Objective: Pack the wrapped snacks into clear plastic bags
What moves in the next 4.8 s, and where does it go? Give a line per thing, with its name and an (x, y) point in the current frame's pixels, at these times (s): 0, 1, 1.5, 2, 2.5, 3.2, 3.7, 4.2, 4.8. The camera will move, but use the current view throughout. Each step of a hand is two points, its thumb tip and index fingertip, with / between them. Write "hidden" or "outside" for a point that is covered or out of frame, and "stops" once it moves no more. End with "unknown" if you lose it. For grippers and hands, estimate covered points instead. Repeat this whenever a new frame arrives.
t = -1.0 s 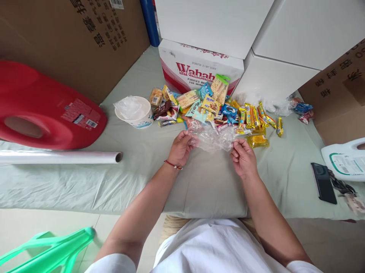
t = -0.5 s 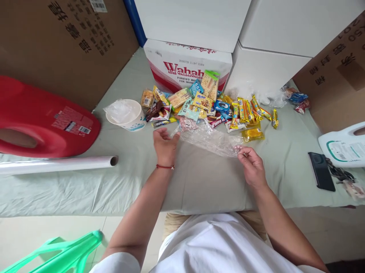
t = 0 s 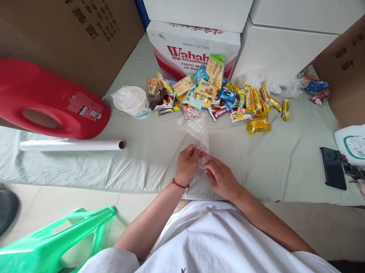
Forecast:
clear plastic wrap sheet: (197, 135) (218, 157) (210, 156) (243, 150) (230, 164) (212, 138) (217, 109) (218, 161) (213, 156)
left hand: (202, 145)/(203, 152) (201, 127)/(199, 131) (206, 137)/(202, 137) (215, 154)/(221, 151) (211, 134)/(209, 136) (187, 125)/(184, 129) (190, 118)/(187, 120) (190, 176)/(192, 183) (199, 151)/(200, 154)
right hand: (208, 170)/(203, 173) (224, 181)/(216, 170) (224, 131)/(221, 133) (222, 125)/(221, 130) (221, 133)/(224, 134) (240, 113)/(245, 119) (261, 92)/(260, 96) (246, 170)/(238, 167) (216, 151)/(212, 154)

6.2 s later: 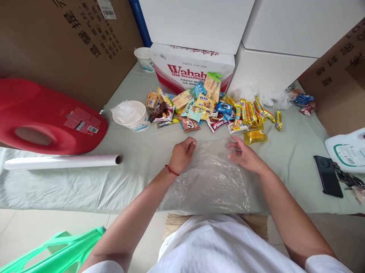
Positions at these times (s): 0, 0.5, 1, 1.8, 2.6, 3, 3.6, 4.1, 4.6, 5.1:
clear plastic wrap sheet: (212, 179) (213, 171) (210, 173) stops
yellow cookie packet: (205, 104) (205, 104) (205, 104) (206, 98) (202, 118) (228, 113) (232, 159) (211, 165) (214, 161) (210, 163)
yellow cookie packet: hidden hidden hidden hidden hidden (217, 117) (213, 165) stops
left hand: (196, 143)/(196, 147) (182, 139)/(182, 134) (198, 149)/(198, 138) stops
right hand: (228, 155)/(230, 141) (222, 139)/(223, 141) (236, 116)/(236, 119) (204, 106)/(210, 93) (205, 125)/(200, 111) (220, 126)/(219, 121) (226, 168)/(225, 158) (222, 166)/(211, 155) (215, 159)/(210, 159) (218, 170)/(208, 156)

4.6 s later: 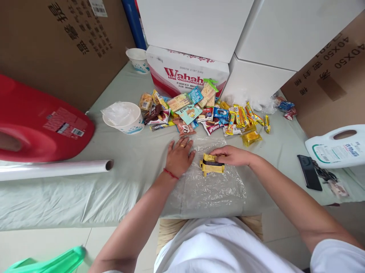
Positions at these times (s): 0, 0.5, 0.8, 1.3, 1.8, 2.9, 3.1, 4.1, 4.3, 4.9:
clear plastic wrap sheet: (210, 176) (210, 176) (210, 176) (210, 176) (206, 174) (208, 157) (204, 157) (204, 164) (205, 165) (204, 161)
yellow cookie packet: (212, 163) (207, 165) (208, 160) (205, 165) (205, 165) (208, 164) (207, 165) (200, 164) (199, 164) (204, 163)
yellow cookie packet: (212, 168) (208, 169) (207, 165) (205, 169) (205, 169) (209, 168) (207, 169) (199, 168) (198, 167) (204, 166)
left hand: (194, 151)/(194, 142) (193, 151)/(194, 142) (191, 147)/(193, 142) (180, 147)/(183, 143) (182, 214)/(186, 203) (203, 178)/(214, 166) (204, 167)/(210, 161) (172, 163)/(171, 159) (172, 151)/(169, 147) (201, 161)/(207, 160)
right hand: (213, 160)/(208, 161) (216, 172)/(205, 159) (212, 170)/(206, 155) (232, 192)/(226, 184) (236, 194)/(231, 195) (220, 141)/(218, 143) (202, 143)/(202, 138) (204, 176)/(201, 179) (203, 176)/(198, 178) (207, 168)/(198, 163)

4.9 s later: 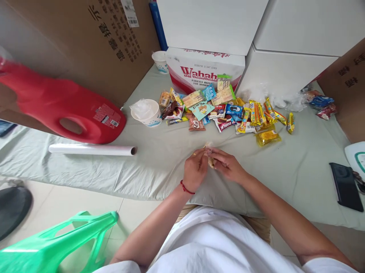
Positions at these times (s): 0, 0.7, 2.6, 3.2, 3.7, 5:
clear plastic wrap sheet: (209, 155) (219, 157) (318, 104) stops
yellow cookie packet: (210, 157) (218, 157) (318, 104) stops
clear plastic wrap sheet: hidden hidden (283, 95) (254, 106) (216, 137) (218, 144)
left hand: (207, 155)/(213, 154) (218, 161)/(216, 154) unknown
right hand: (212, 162)/(204, 157) (228, 164)/(227, 166) (284, 91)/(282, 92) (252, 103)/(255, 108) (218, 139)/(220, 136) (234, 140)/(236, 142)

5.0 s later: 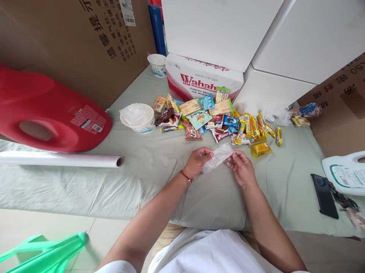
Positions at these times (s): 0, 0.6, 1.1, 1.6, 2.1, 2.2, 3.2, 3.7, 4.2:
clear plastic wrap sheet: (217, 157) (219, 154) (221, 162) (219, 164) (222, 167) (225, 168) (229, 172) (243, 177) (233, 182)
left hand: (216, 153)/(213, 154) (217, 160)/(217, 155) (209, 147)/(209, 153) (209, 148)/(208, 151) (211, 149)/(209, 152) (210, 149)/(208, 151) (199, 151)/(196, 155) (214, 163)/(210, 170) (216, 168)/(210, 170)
right hand: (234, 154)/(234, 155) (222, 154)/(223, 155) (243, 160)/(243, 162) (236, 161)/(236, 163) (243, 166)/(243, 168) (245, 166)/(244, 168) (249, 167)/(249, 164) (231, 160)/(230, 163) (243, 170)/(241, 172)

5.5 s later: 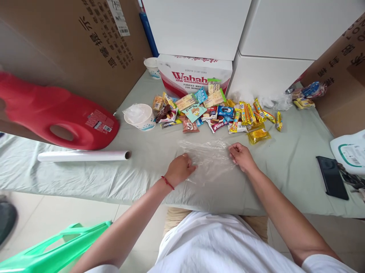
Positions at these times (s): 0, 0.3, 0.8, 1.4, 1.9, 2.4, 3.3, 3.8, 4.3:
clear plastic wrap sheet: (208, 161) (211, 169) stops
bunch of yellow snack bars: (244, 114) (244, 114) (244, 114) (244, 114) (244, 114) (242, 115) (225, 147) (205, 164) (205, 162)
left hand: (194, 166)/(186, 170) (183, 191)/(180, 194) (205, 160)/(204, 153) (201, 159)/(200, 147) (193, 156)/(192, 144) stops
right hand: (227, 146)/(231, 150) (233, 146)/(236, 150) (238, 148)/(239, 149) (225, 153)/(223, 141) (246, 157)/(240, 154) (236, 119)/(250, 110) (225, 153)/(223, 144) (214, 165)/(209, 159) (208, 172)/(206, 157)

